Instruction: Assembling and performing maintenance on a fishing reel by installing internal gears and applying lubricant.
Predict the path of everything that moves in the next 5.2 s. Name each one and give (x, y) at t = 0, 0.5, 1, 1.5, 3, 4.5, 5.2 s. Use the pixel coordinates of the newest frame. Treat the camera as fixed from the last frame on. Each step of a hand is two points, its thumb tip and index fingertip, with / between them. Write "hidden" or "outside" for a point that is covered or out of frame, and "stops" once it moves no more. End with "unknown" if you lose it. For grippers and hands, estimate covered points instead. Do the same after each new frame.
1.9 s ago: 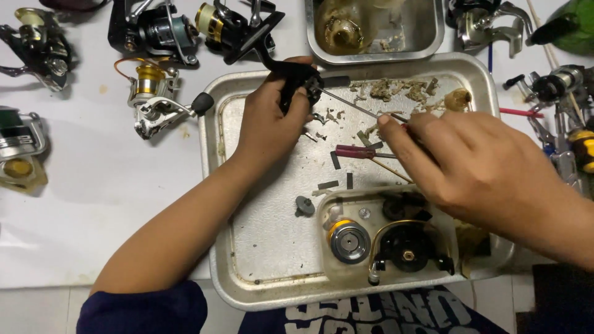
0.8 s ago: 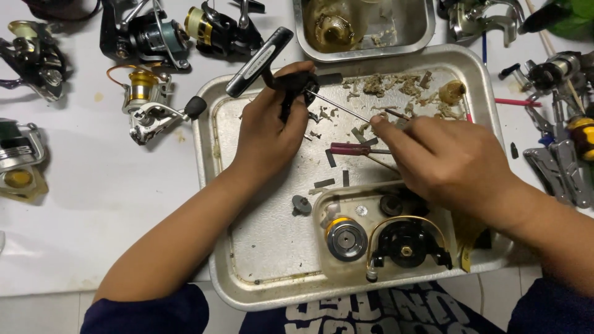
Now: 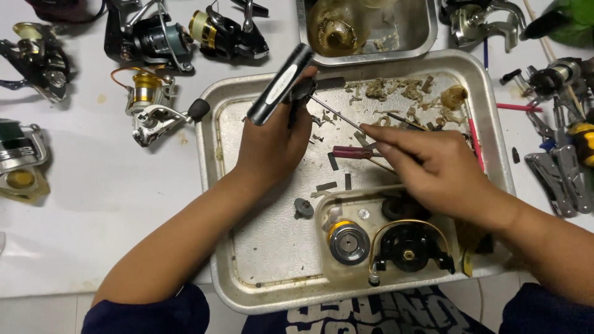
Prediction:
black fishing reel body: (297, 91) (297, 91) (300, 100) (301, 92) (315, 97) (211, 64) (233, 86)
thin metal shaft: (351, 122) (352, 124) (352, 132) (426, 86) (446, 98) hidden (304, 145)
left hand: (301, 108)/(310, 73) (303, 108)/(313, 74) (307, 112)/(315, 80) (307, 99)/(314, 74) (318, 103)/(321, 76) (195, 72)/(189, 89) (235, 112)/(224, 50)
right hand: (386, 152)/(365, 132) (384, 147)/(361, 131) (375, 159)/(361, 134) (415, 109)/(403, 101) (478, 133)/(452, 110) (279, 124)/(264, 111) (305, 155)/(300, 150)

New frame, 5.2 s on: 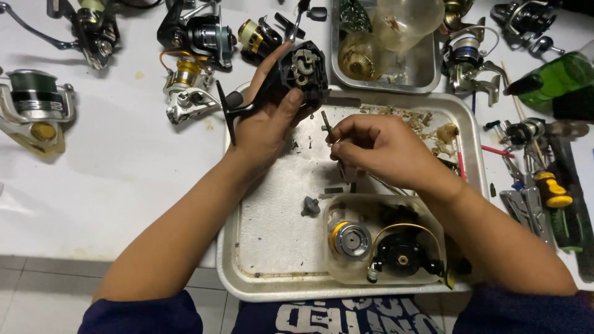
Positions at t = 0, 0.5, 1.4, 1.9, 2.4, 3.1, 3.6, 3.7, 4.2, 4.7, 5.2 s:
black fishing reel body: (297, 74) (314, 86) (320, 91) (300, 79) (290, 76) (312, 91) (322, 106) (324, 107) (319, 97) (326, 105) (336, 91)
thin metal shaft: (333, 141) (332, 143) (332, 147) (333, 142) (333, 144) (344, 145) (338, 153) stops
left hand: (301, 92)/(290, 47) (317, 108)/(305, 58) (325, 124)/(313, 67) (310, 106)/(291, 53) (299, 90)/(279, 56) (324, 125)/(295, 68) (327, 141)/(307, 89) (329, 143)/(311, 94) (330, 131)/(305, 76) (332, 140)/(315, 90) (341, 125)/(323, 61)
right hand: (333, 149)/(328, 145) (332, 144)/(327, 138) (339, 153)/(342, 131) (340, 157)/(331, 142) (343, 159)/(334, 143) (349, 153)/(341, 142) (348, 159)/(339, 153) (346, 158)/(335, 151) (349, 159)/(337, 154) (349, 162)/(337, 157) (370, 122)/(364, 104)

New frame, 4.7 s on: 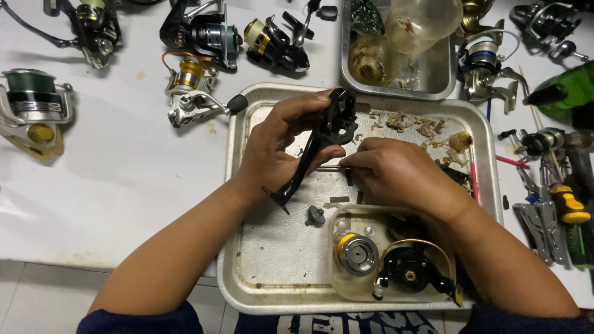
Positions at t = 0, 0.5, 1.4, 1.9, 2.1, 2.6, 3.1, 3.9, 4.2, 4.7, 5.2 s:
black fishing reel body: (333, 119) (344, 106) outside outside outside outside outside outside (400, 1) stops
small red-handled brush: (406, 26) hidden hidden hidden hidden (437, 19) (438, 17) (465, 6) (445, 21) (451, 19) (445, 18)
left hand: (338, 155)/(321, 103) (349, 141)/(331, 73) outside outside outside (382, 4)/outside (375, 3)/outside (375, 11)/(373, 11) (380, 17)/(379, 11) stops
right hand: (355, 174)/(342, 168) (379, 136)/(373, 116) outside (423, 17)/outside (400, 42)/(406, 24) (444, 10)/(445, 2) (438, 16)/(438, 16) (476, 8)/(482, 1) (448, 23)/(452, 17) (459, 19)/(461, 13) (450, 27)/(451, 22)

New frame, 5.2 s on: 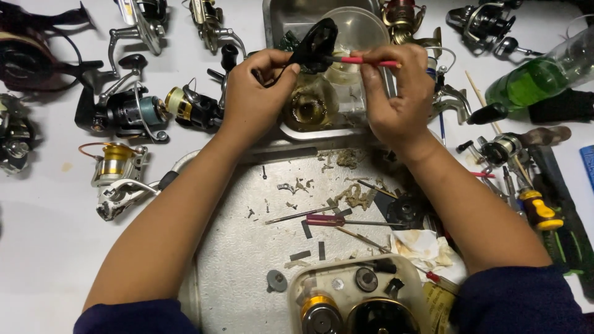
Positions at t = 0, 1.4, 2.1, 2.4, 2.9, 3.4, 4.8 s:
black fishing reel body: (316, 46) (309, 43) (311, 48) (304, 44) (307, 47) (303, 42) (313, 61)
small red-handled brush: (360, 60) (363, 61) (353, 69) (350, 62) (368, 48) (366, 45) (367, 67)
left hand: (295, 68)/(296, 64) (290, 65)/(290, 60) (291, 67)/(290, 64) (285, 63)/(285, 63) (284, 66)/(283, 65) (280, 59)/(282, 68) (290, 71)/(293, 82)
right hand: (367, 70)/(366, 65) (368, 68)/(367, 63) (367, 76)/(364, 73) (368, 75)/(362, 76) (367, 50)/(367, 45) (374, 46)/(373, 44) (377, 66)/(369, 64)

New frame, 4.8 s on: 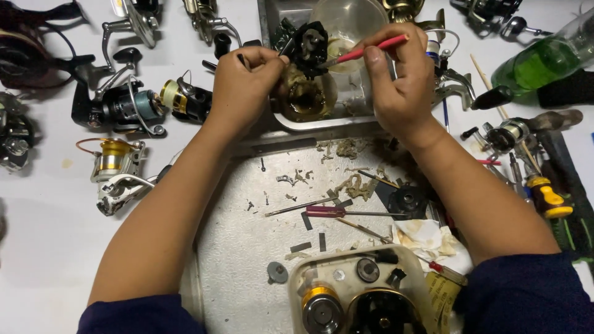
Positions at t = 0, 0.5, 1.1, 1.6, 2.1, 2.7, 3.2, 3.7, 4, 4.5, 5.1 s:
black fishing reel body: (308, 48) (310, 44) (309, 44) (312, 46) (312, 50) (314, 54) (297, 32) (285, 15) (280, 12) (288, 15) (292, 17)
small red-handled brush: (364, 52) (360, 57) (349, 66) (362, 49) (359, 54) (363, 56) (384, 38) (345, 57) (338, 67) (328, 80) (329, 69)
left hand: (285, 59)/(289, 71) (287, 59)/(287, 65) (289, 61)/(288, 67) (289, 62)/(287, 66) (291, 63)/(288, 71) (291, 69)/(291, 68) (274, 46)/(274, 59) (256, 33)/(263, 43) (251, 30)/(257, 40) (262, 35)/(267, 47) (266, 37)/(271, 48)
right hand: (374, 51)/(367, 50) (366, 61)/(364, 58) (362, 69)/(361, 69) (379, 47)/(376, 42) (372, 52)/(370, 50) (372, 57)/(368, 55) (404, 35)/(407, 31) (350, 67)/(347, 48) (347, 76)/(341, 64) (330, 89)/(323, 79) (330, 83)/(325, 69)

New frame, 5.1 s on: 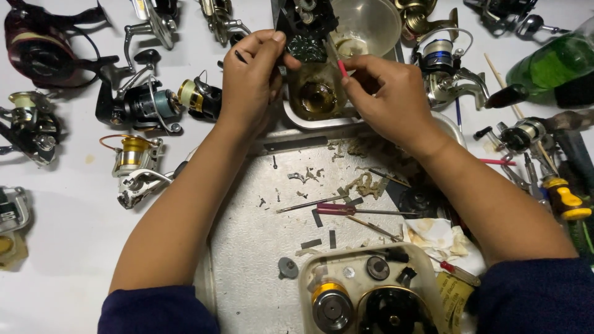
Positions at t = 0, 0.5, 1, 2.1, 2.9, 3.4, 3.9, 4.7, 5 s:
black fishing reel body: (306, 17) (306, 15) (305, 16) (315, 31) (313, 34) (315, 46) (314, 47) (322, 55) (323, 55)
small red-handled brush: (342, 68) (343, 69) (343, 73) (384, 30) (390, 31) (369, 50) (372, 61) (379, 48) (375, 54)
left hand: (281, 36)/(285, 47) (280, 35)/(284, 46) (278, 35)/(282, 46) (290, 50)/(290, 55) (290, 53)/(290, 57) (291, 57)/(288, 71) (292, 58)/(288, 68) (301, 62)/(299, 76) (302, 62)/(299, 76)
right hand: (342, 81)/(338, 68) (343, 80)/(338, 68) (346, 80)/(340, 68) (398, 44)/(388, 22) (410, 30)/(402, 24) (378, 48)/(376, 49) (370, 64)/(377, 33) (368, 51)/(371, 45) (362, 56)/(366, 55)

